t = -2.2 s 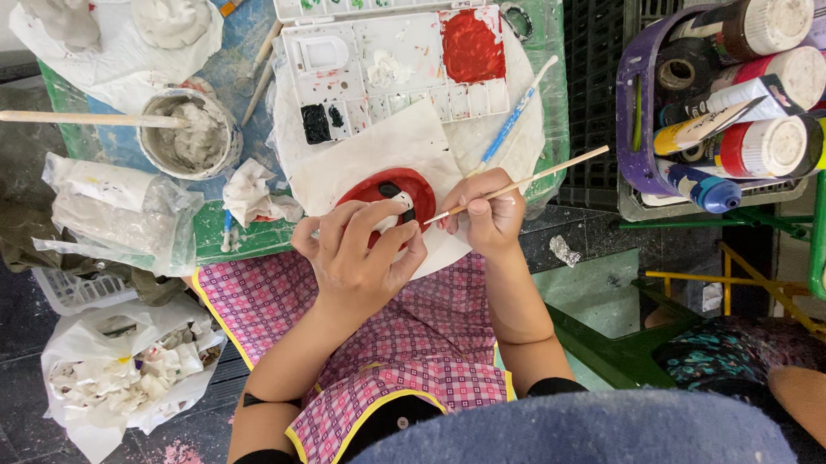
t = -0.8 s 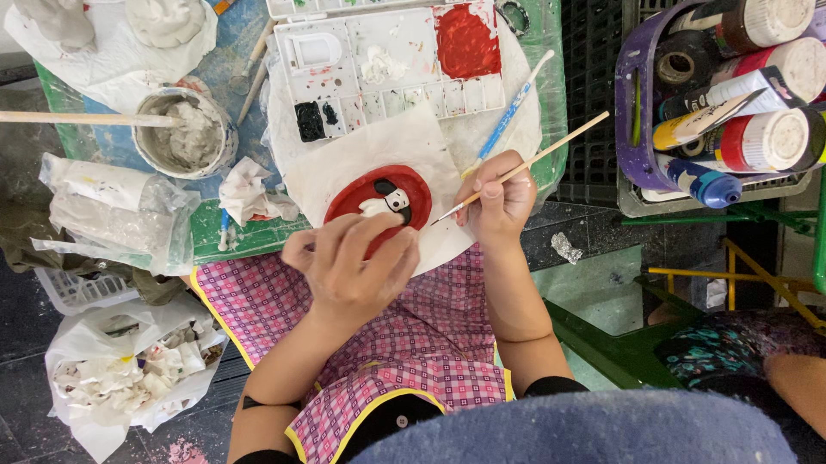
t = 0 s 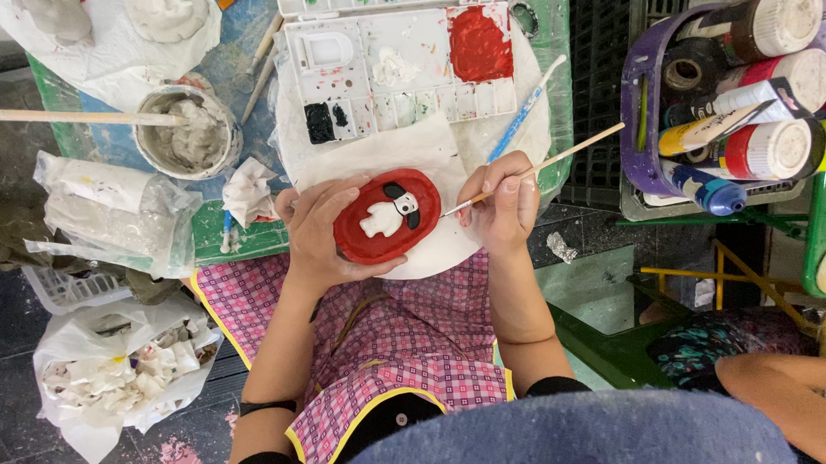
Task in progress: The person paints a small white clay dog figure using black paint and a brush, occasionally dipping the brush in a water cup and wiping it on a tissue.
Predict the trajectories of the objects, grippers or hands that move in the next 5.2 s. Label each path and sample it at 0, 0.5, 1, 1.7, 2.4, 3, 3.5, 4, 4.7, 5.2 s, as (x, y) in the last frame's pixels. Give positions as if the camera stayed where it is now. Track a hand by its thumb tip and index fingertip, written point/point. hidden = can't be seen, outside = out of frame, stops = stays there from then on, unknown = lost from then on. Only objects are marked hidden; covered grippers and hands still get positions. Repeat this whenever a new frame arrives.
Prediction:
thin wooden paintbrush: (532, 169) (506, 198) (312, 206) (261, 182) (222, 300) (166, 315) (181, 339) (185, 340) (187, 335) (204, 358)
metal scissors: (524, 19) (524, 19) (524, 19) (524, 3) (631, 217) (375, 313) (362, 327) (359, 327) (357, 326) (366, 327)
left hand: (404, 254)/(356, 191) (391, 253)/(381, 224) (338, 240)/(336, 233) (344, 213)/(338, 201) (335, 282)/(326, 274) (295, 293)/(277, 287) (304, 295)/(283, 290) (308, 294)/(284, 288) (307, 291)/(284, 288) (319, 303)/(293, 298)
right hand: (513, 179)/(493, 183) (440, 221)/(449, 219) (556, 167)/(560, 159) (527, 35)/outside (587, 182)/(568, 187) (387, 357)/(364, 316) (386, 375)/(363, 334) (380, 371)/(363, 335) (376, 369)/(362, 335) (392, 372)/(370, 339)

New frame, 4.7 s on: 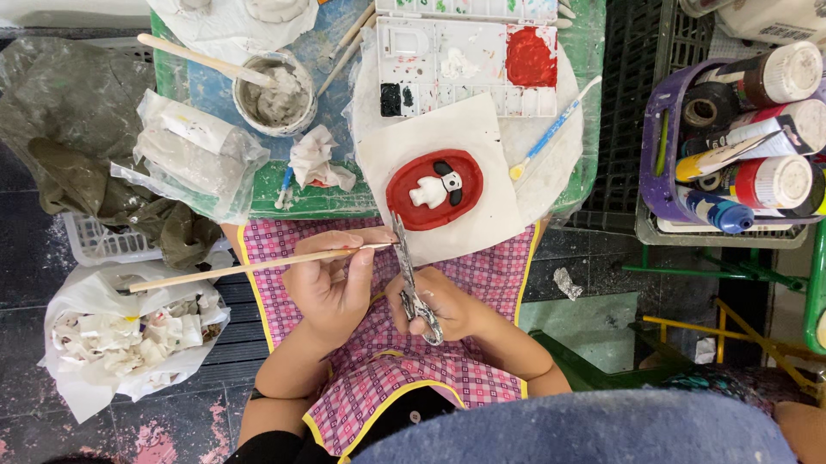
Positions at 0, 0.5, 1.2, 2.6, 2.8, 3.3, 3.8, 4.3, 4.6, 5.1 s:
thin wooden paintbrush: (262, 266) (273, 288) (279, 289) (273, 239) (278, 242) (298, 248) (303, 231) (498, 244) (523, 235) (571, 173)
metal scissors: (410, 281) (418, 284) (419, 281) (430, 277) (551, 246) (590, 181) (584, 163) stops
left hand: (367, 249)/(350, 240) (376, 259)/(358, 249) (377, 256)/(356, 247) (366, 246)/(358, 235) (367, 240)/(362, 232) (387, 244)/(380, 231) (392, 231)/(390, 222) (476, 298)/(480, 274) (474, 292)/(478, 263) (394, 228)/(391, 215)
right hand: (416, 330)/(399, 307) (429, 337)/(404, 313) (433, 337)/(411, 312) (441, 336)/(422, 317) (516, 266)/(519, 229) (576, 200)/(596, 183) (582, 171)/(595, 153) (473, 285)/(458, 263) (485, 266)/(475, 260) (528, 176)/(527, 176)

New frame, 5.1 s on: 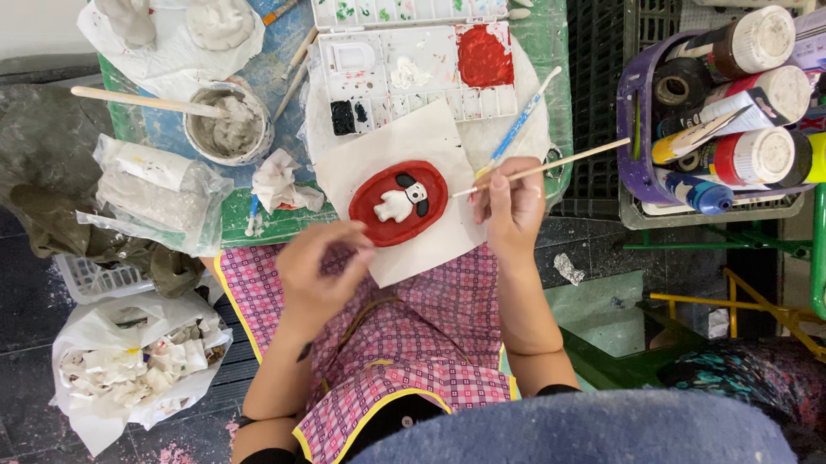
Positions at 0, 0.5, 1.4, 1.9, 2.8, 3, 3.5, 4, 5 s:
thin wooden paintbrush: (542, 168) (541, 167) (492, 64) (496, 68) (524, 173) (517, 176) stops
left hand: (364, 244)/(360, 231) (329, 203)/(328, 190) (352, 210)/(351, 197) (356, 218)/(350, 197) (394, 254)/(362, 198) stops
right hand: (498, 175)/(498, 174) (497, 170)/(500, 169) (458, 64)/(455, 64) (467, 66)/(464, 67) (485, 177)/(478, 181) (483, 180)/(474, 187) stops

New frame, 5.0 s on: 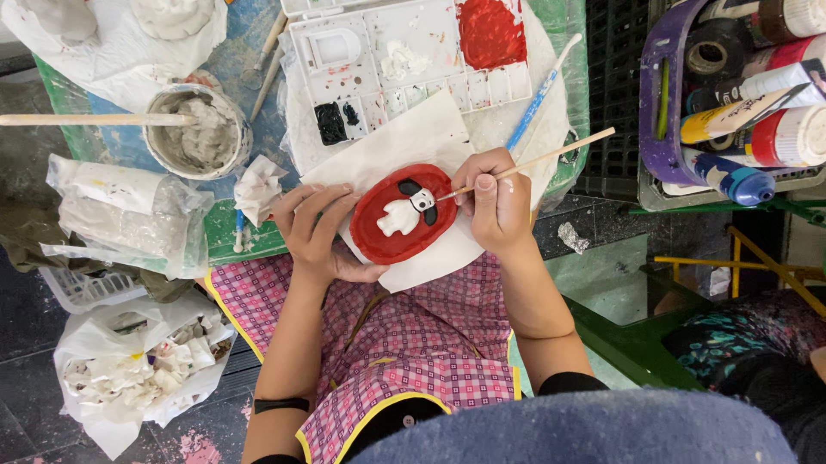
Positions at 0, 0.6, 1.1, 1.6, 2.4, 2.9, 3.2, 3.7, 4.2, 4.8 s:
thin wooden paintbrush: (524, 166) (523, 165) (525, 164) (528, 164) (525, 164) (557, 186) (543, 185) (526, 192) (524, 190) (513, 183)
red oval clay piece with white dog figure: (403, 214) (402, 213) (402, 212) (402, 213) (402, 214) (397, 213) (391, 213) (367, 199) (360, 209) (360, 206)
white square paper sheet: (403, 192) (403, 192) (403, 192) (403, 192) (403, 192) (398, 193) (392, 195) (374, 191) (367, 184) (367, 184)
left hand: (393, 254)/(354, 200) (391, 254)/(352, 198) (392, 254)/(352, 198) (390, 255)/(351, 199) (392, 253)/(353, 200) (383, 253)/(345, 195) (383, 249)/(336, 192) (373, 238)/(316, 172) (371, 234)/(314, 190) (372, 233)/(315, 188)
right hand: (483, 175)/(471, 179) (481, 174)/(471, 178) (480, 173)/(471, 177) (485, 174)/(474, 178) (481, 175)/(470, 179) (521, 174)/(525, 168) (505, 172)/(505, 171) (486, 170)/(484, 165) (485, 170)/(486, 165) (467, 176)/(465, 176)

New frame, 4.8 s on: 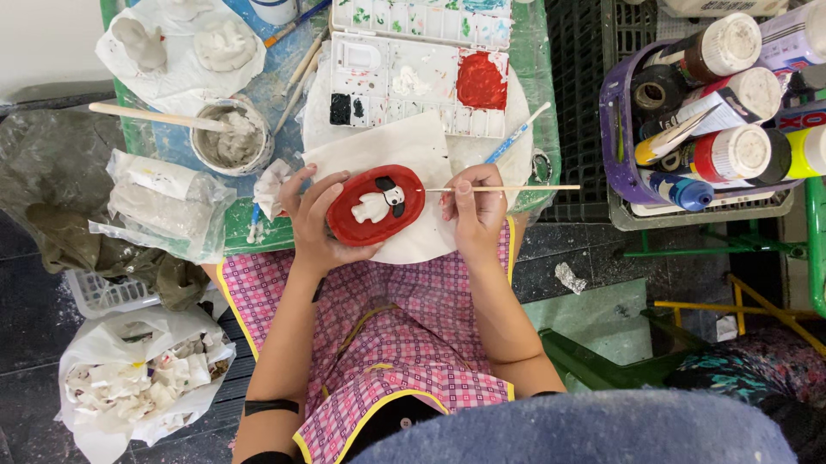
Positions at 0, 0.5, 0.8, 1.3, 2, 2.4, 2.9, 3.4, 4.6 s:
thin wooden paintbrush: (501, 188) (498, 164) (483, 160) (483, 161) (479, 158) (486, 166) (482, 171) (478, 170) (477, 161)
right hand: (463, 181)/(461, 183) (448, 174)/(443, 183) (433, 176)/(433, 187) (429, 183)/(431, 190) (431, 178)/(431, 188) (440, 183)/(435, 189) (433, 191)/(433, 194) (433, 195)/(429, 193) (426, 182)/(428, 191)

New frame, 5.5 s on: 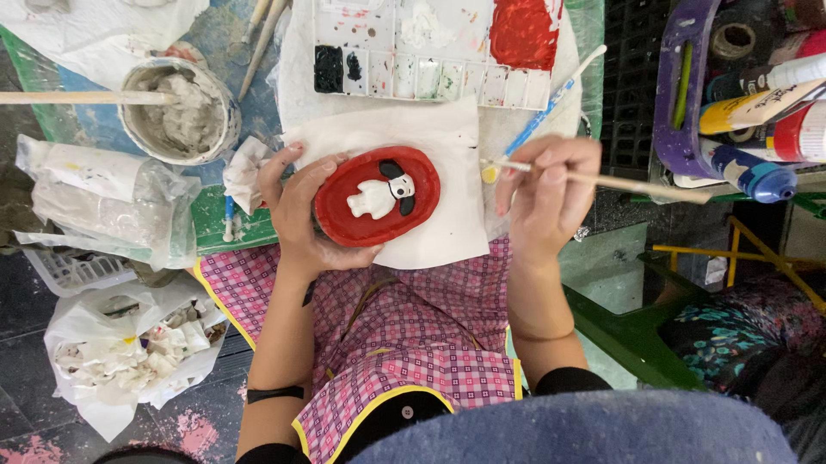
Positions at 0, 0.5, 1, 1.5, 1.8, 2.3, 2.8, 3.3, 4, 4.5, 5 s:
thin wooden paintbrush: (596, 180) (524, 199) (542, 224) (531, 237) (530, 234) (529, 234) (531, 234) (535, 232) stops
red oval clay piece with white dog figure: (376, 196) (380, 199) (400, 211) stops
white square paper sheet: (387, 184) (386, 192) (403, 206) (405, 198) stops
left hand: (385, 225)/(333, 166) (390, 232)/(333, 171) (400, 265)/(349, 198) stops
right hand: (550, 168)/(535, 161) (452, 197)/(457, 194) (470, 208)/(484, 206) (459, 214)/(478, 212) (459, 214)/(476, 212) (459, 210)/(475, 210) (461, 208)/(477, 208) (463, 208)/(480, 208) stops

